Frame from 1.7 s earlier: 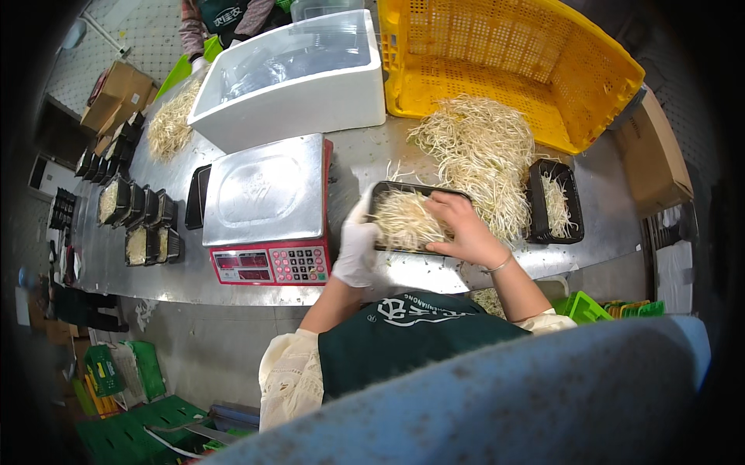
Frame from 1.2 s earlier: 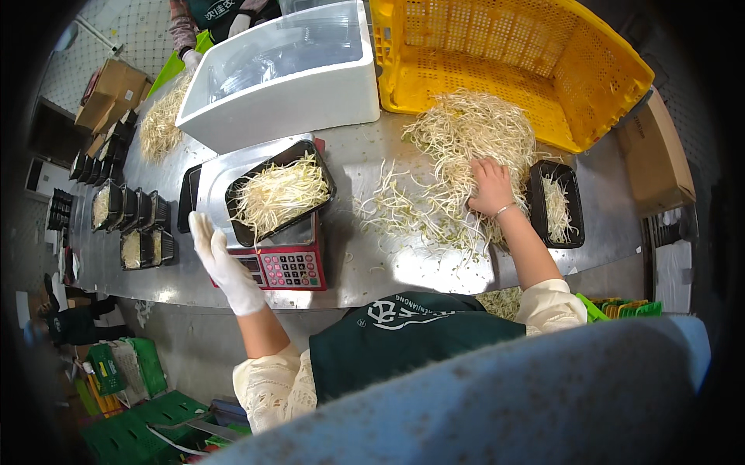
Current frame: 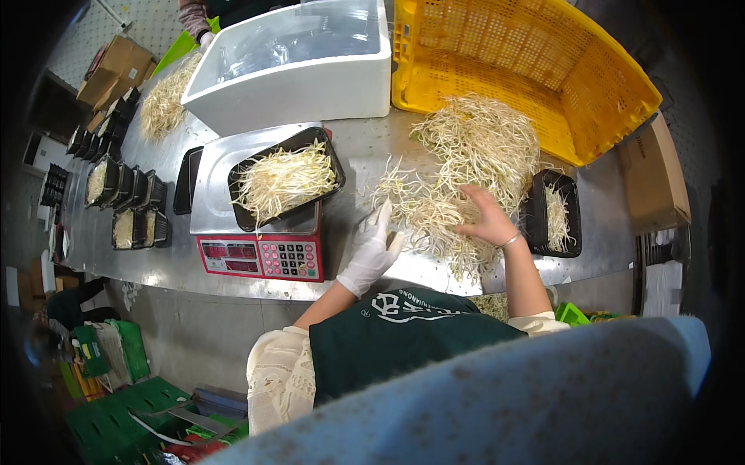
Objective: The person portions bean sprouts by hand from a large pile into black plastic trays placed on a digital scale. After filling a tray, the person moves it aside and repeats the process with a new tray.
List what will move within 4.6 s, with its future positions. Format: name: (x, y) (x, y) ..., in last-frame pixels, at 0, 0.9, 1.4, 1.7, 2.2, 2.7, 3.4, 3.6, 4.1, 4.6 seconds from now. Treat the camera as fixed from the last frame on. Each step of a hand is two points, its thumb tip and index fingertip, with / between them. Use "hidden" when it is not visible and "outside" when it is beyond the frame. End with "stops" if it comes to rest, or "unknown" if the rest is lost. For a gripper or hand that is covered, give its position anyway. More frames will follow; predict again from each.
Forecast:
bunch of bean sprouts: (440, 217) (426, 217) (451, 219) (466, 223) (478, 213) (474, 212) (460, 211) (472, 208) (453, 199) (459, 201)
left hand: (400, 234)/(389, 200) (416, 262)/(418, 241) (395, 200)/(385, 170) (415, 226)/(419, 218) (455, 200)/(452, 186) (444, 210)/(450, 185) (436, 208)/(450, 180) (434, 200)/(444, 186) (415, 201)/(407, 178) (429, 207)/(432, 183)
right hand: (462, 221)/(464, 188) (420, 210)/(417, 205) (530, 282)/(531, 276) (510, 232)/(514, 214) (501, 211)/(504, 193) (460, 257)/(468, 223) (471, 234)/(475, 200) (506, 222)/(504, 204) (479, 224)/(492, 195) (476, 220)/(480, 215)

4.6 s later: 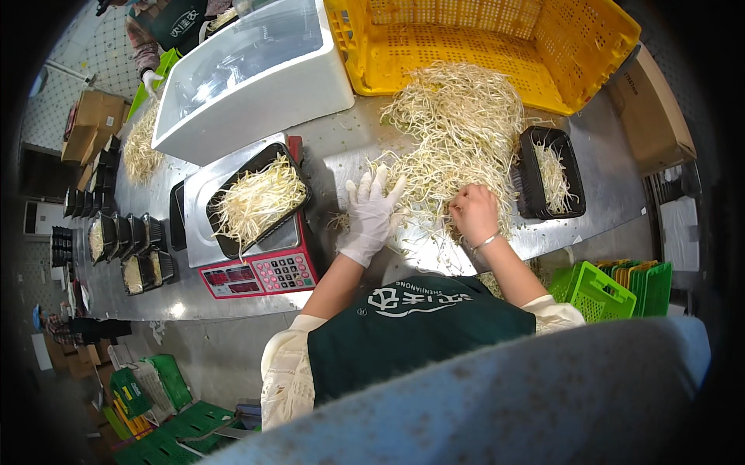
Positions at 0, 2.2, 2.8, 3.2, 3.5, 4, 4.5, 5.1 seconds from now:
bunch of bean sprouts: (431, 191) (413, 199) (443, 193) (449, 195) (432, 186) (427, 188) (399, 205) (392, 205)
left hand: (398, 205)/(395, 180) (394, 236)/(375, 193) (428, 215)/(412, 157) (440, 187)/(447, 166) (390, 164)/(383, 150) (422, 174)/(425, 141) (347, 213)/(356, 180) (371, 204)/(374, 196)
right hand: (456, 205)/(459, 199) (472, 186)/(480, 157) (487, 214)/(495, 178) (495, 208)/(495, 188) (485, 184)/(493, 163) (466, 190)/(470, 158) (442, 169)/(455, 143) (403, 247)/(405, 204)

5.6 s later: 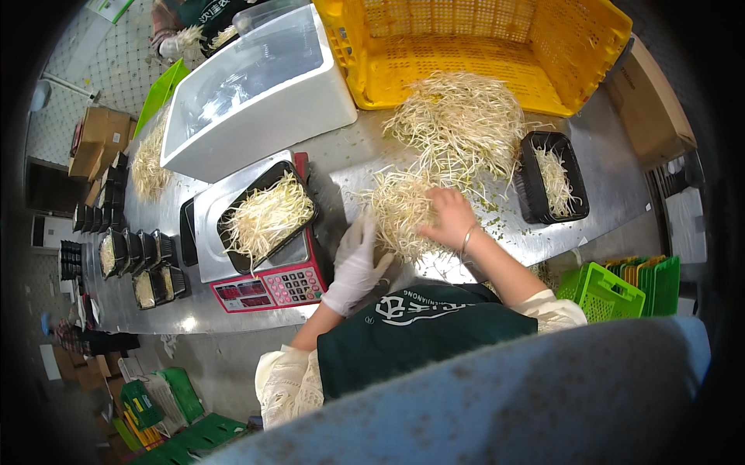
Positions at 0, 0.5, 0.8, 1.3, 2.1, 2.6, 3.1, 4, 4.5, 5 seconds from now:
bunch of bean sprouts: (403, 213) (420, 217) (416, 213) (426, 209) (412, 214) (398, 213) (423, 190) (415, 226) (423, 215) (417, 205)
left hand: (389, 255)/(373, 211) (385, 216)/(382, 197) (390, 244)/(367, 189) (381, 240)/(381, 198) (382, 249)/(360, 194) (370, 248)/(344, 208) (385, 197)/(371, 158) (399, 267)/(396, 218) (423, 237)/(399, 180) (373, 228)/(375, 197)
right hand: (422, 232)/(429, 191) (473, 206)/(465, 185) (453, 217)/(462, 175) (482, 201)/(475, 180) (454, 222)/(455, 182) (425, 216)/(427, 178) (457, 200)/(455, 167) (420, 207)/(433, 180) (427, 245)/(437, 193) (466, 207)/(454, 176)

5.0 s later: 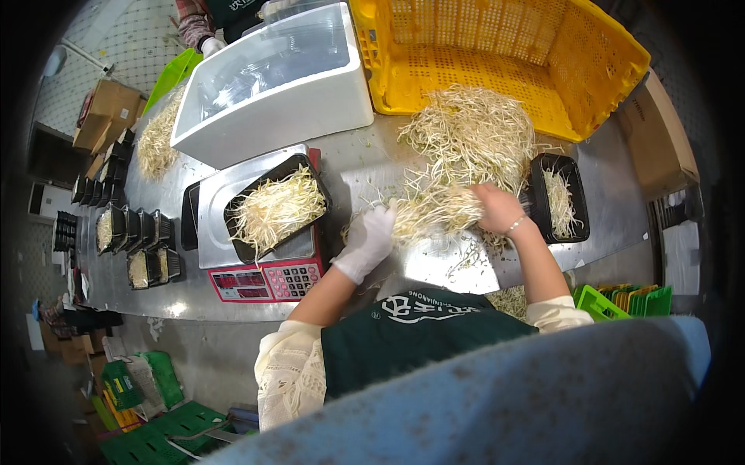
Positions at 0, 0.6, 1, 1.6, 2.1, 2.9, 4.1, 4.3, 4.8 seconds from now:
black plastic tray: (277, 208) (277, 208) (277, 208) (277, 208) (283, 228) (256, 230) (266, 226) (259, 226) (264, 223)
bunch of bean sprouts: (434, 212) (417, 239) (421, 215) (506, 203) (383, 235) (200, 242) (206, 252) (202, 248) (219, 233)
left hand: (388, 229)/(394, 198) (404, 269)/(391, 220) (380, 293)/(341, 256) (286, 272)/(248, 262) (221, 278)/(210, 239) (190, 260)/(171, 217) (177, 230)/(179, 205) (210, 270)/(181, 203) (226, 253)/(203, 200)
right hand: (482, 219)/(473, 188) (419, 258)/(433, 201) (437, 237)/(437, 202) (527, 199)/(486, 172) (413, 228)/(370, 184) (213, 271)/(197, 234) (208, 273)/(201, 230) (217, 272)/(203, 221) (246, 235)/(238, 221)

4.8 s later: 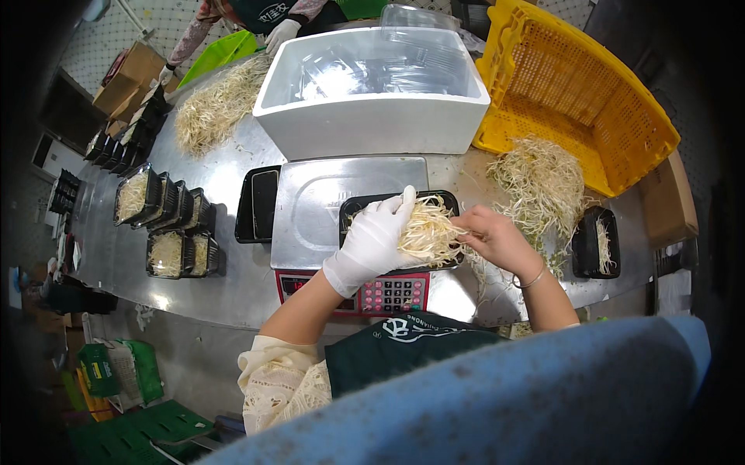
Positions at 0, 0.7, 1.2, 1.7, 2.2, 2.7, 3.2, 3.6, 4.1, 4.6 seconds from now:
black plastic tray: (402, 230) (406, 229) (398, 240) (397, 246) (392, 239) (390, 219) (390, 223) (395, 234) (382, 245) (394, 233)
clear plastic lid: hidden hidden hidden hidden hidden hidden hidden (416, 52) (386, 249) (393, 232)
bunch of bean sprouts: (421, 230) (411, 230) (412, 245) (400, 245) (397, 240) (395, 216) (401, 223) (403, 233) (383, 247) (392, 235)
left hand: (423, 254)/(411, 188) (422, 276)/(383, 197) (437, 289)/(420, 218) (393, 307)/(365, 211) (409, 274)/(389, 207) (394, 242)/(387, 182) (398, 234)/(385, 165) (400, 269)/(376, 172) (319, 283)/(339, 263) (339, 203)/(348, 204)
right hand: (463, 238)/(453, 222) (417, 231)/(423, 197) (439, 266)/(449, 227) (464, 261)/(483, 211) (388, 256)/(407, 223) (381, 227)/(399, 198) (414, 41)/(421, 33) (424, 25)/(423, 21) (432, 264)/(429, 249) (434, 200)/(429, 202)

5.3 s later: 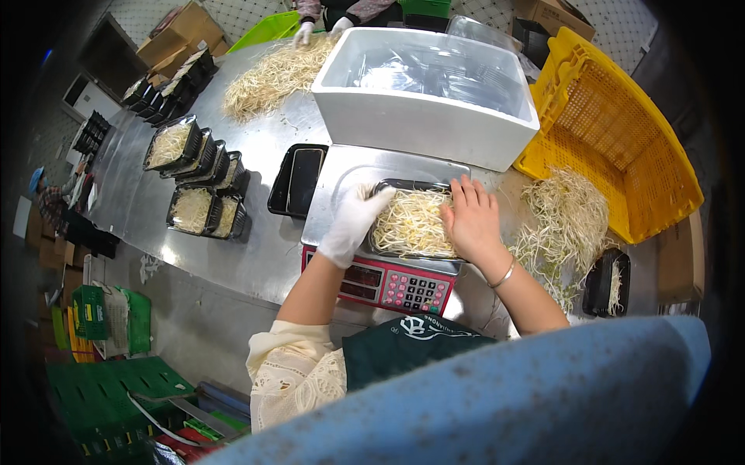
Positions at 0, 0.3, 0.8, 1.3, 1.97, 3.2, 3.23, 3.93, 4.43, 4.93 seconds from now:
black plastic tray: (423, 220) (414, 222) (266, 202) (198, 195) stops
black plastic tray: (611, 284) (611, 284) (613, 284) (615, 283) (629, 272) (384, 208) stops
clear plastic lid: (423, 219) (414, 221) (263, 201) (194, 192) stops
bunch of bean sprouts: (419, 221) (410, 224) (265, 203) (191, 191) stops
bunch of bean sprouts: hidden hidden hidden hidden hidden (556, 268) (555, 268) (550, 272) (520, 288) (525, 308)
left hand: (392, 190)/(395, 198) (366, 236)/(375, 251) (218, 237)/(230, 232) (261, 212)/(275, 205) (592, 269)/(584, 258) (545, 272)/(546, 266) (548, 270)/(546, 265) (538, 271)/(535, 258) (501, 306)/(497, 290) (527, 308)/(529, 298)
right hand: (444, 207)/(456, 182) (433, 212)/(445, 187) (468, 286)/(472, 262) (613, 296)/(615, 298) (635, 301)/(639, 300) (570, 273)/(570, 253) (566, 276)/(567, 255) (566, 279)/(569, 262) (540, 288)/(539, 273) (536, 307)/(539, 289)

